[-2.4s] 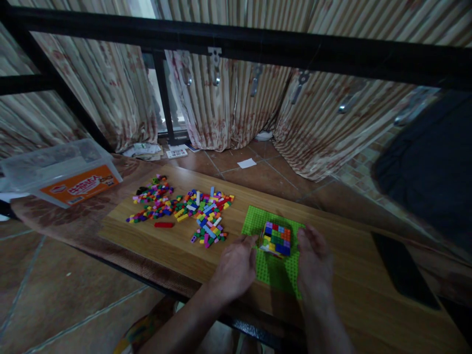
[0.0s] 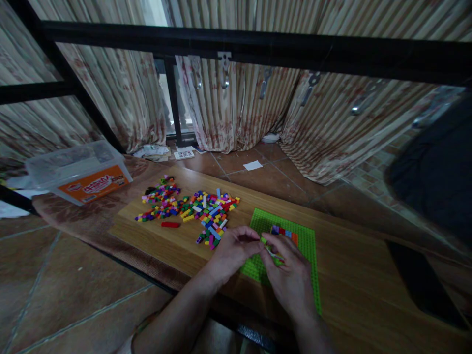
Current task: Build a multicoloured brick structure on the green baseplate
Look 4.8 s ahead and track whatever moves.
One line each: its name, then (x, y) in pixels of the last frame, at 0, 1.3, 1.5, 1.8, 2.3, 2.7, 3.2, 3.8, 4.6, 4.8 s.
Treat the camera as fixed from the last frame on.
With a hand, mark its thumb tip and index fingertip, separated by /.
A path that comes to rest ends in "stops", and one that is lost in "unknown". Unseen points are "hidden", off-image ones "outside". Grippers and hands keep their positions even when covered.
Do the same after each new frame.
small lime green brick: (263, 241) (272, 243) stops
left hand: (267, 246)/(262, 244) (264, 244)/(263, 246) (266, 247)/(268, 248) (267, 249)/(271, 250) (267, 250)/(272, 251) (266, 249)/(272, 250) (268, 251)/(275, 251) (271, 253)/(272, 247) (263, 252)/(272, 249) (257, 245)/(266, 241)
right hand: (262, 248)/(260, 237) (280, 250)/(283, 245) (276, 251)/(277, 245) (274, 251)/(275, 243) (285, 245)/(286, 232) (277, 243)/(288, 227) (275, 241)/(289, 227) (295, 237)/(295, 231) (301, 235)/(308, 230) (299, 236)/(302, 229)

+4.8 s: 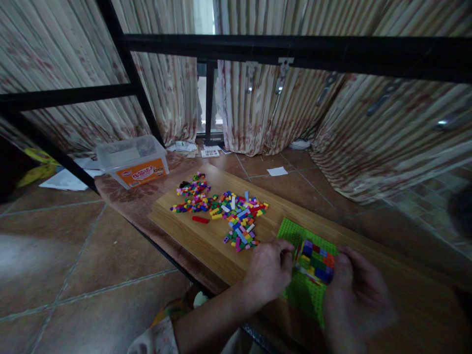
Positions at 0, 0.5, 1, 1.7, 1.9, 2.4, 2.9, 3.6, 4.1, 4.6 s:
small purple brick: hidden hidden hidden (225, 239) (231, 236) (246, 228) (284, 241) (281, 241) (273, 242) hidden
left hand: (288, 256)/(298, 254) (244, 212)/(244, 211) (222, 203)/(222, 201) (199, 198)/(199, 195) (198, 197)/(199, 194) (223, 206)/(226, 202) (273, 236)/(271, 233) (292, 245)/(285, 252) (278, 236)/(273, 249) (264, 239)/(264, 248)
right hand: (344, 258)/(345, 250) (269, 249)/(266, 241) (260, 248)/(255, 240) (232, 245)/(226, 234) (227, 243)/(220, 239) (254, 234)/(245, 228) (285, 248)/(283, 236) (289, 252)/(282, 244) (273, 251)/(272, 241) (262, 246)/(263, 239)

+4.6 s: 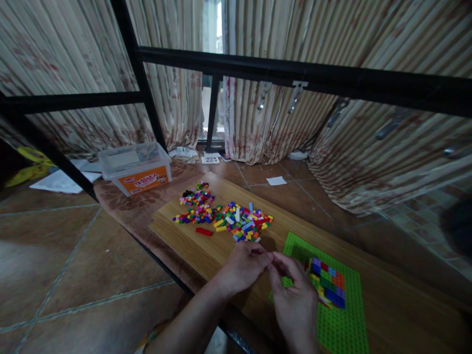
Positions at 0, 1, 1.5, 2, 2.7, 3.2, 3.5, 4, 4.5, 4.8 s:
small yellow brick: hidden (269, 216) (270, 233) (259, 254) (263, 255) (260, 252) (264, 250) (262, 246) hidden hidden
left hand: (272, 256)/(272, 266) (230, 239)/(234, 244) (230, 242)/(234, 245) (257, 242)/(254, 256) (261, 248)/(259, 262) (248, 242)/(244, 254) (227, 239)/(228, 244) (228, 244)/(230, 247) (224, 243)/(229, 244) (225, 237)/(227, 246)
right hand: (271, 264)/(271, 255) (274, 224)/(266, 212) (273, 240)/(266, 235) (265, 264)/(256, 250) (263, 260)/(259, 253) (259, 259)/(259, 252) (264, 252)/(263, 246) (265, 253)/(262, 246) (243, 263)/(241, 252) (246, 259)/(244, 251)

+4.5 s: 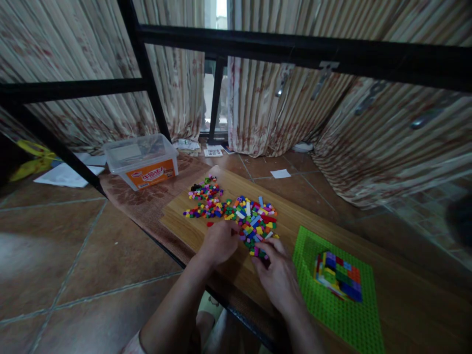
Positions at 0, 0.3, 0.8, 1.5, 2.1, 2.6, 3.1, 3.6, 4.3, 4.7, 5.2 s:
small magenta brick: (257, 252) (259, 250) (268, 243) (282, 244) (281, 245) hidden hidden hidden hidden hidden hidden
left hand: (237, 237)/(242, 238) (238, 231)/(240, 240) (270, 238)/(268, 249) (247, 228)/(246, 237) (243, 235)/(249, 234) (233, 223)/(239, 222) (232, 224)/(240, 229) (227, 217)/(236, 219) (219, 213)/(225, 217) stops
right hand: (256, 256)/(253, 245) (259, 252)/(257, 245) (267, 251)/(266, 234) (282, 248)/(277, 235) (281, 250)/(276, 236) (287, 245)/(283, 233) (281, 241)/(271, 234) (242, 202)/(242, 193) (241, 212)/(238, 206) (233, 202)/(228, 203) (249, 202)/(243, 202)

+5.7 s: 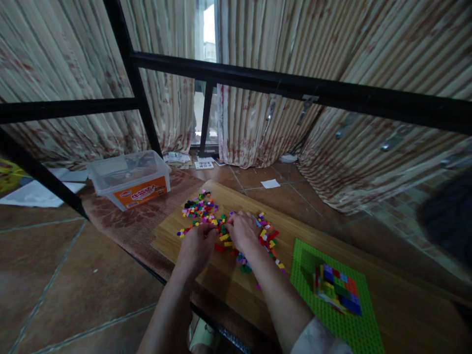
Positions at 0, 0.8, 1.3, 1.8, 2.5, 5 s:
small orange brick: hidden hidden (333, 286) (340, 294) (340, 294) hidden
left hand: (215, 231)/(219, 231) (314, 334)/(317, 300) (328, 324)/(337, 288) (321, 323)/(333, 287) (329, 320)/(338, 296) unknown
right hand: (227, 224)/(228, 226) (363, 313)/(345, 300) (341, 295)/(328, 289) (348, 301)/(335, 288) (357, 311)/(338, 290) unknown

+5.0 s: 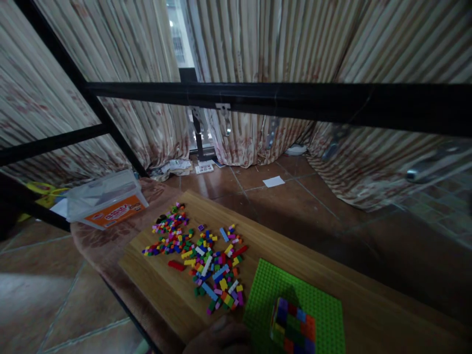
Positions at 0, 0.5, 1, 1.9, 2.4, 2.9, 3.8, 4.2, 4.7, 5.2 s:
long red brick: (176, 265) (176, 265) (176, 265) (176, 265) (176, 265) (176, 273) outside (299, 311) (288, 311) (289, 311)

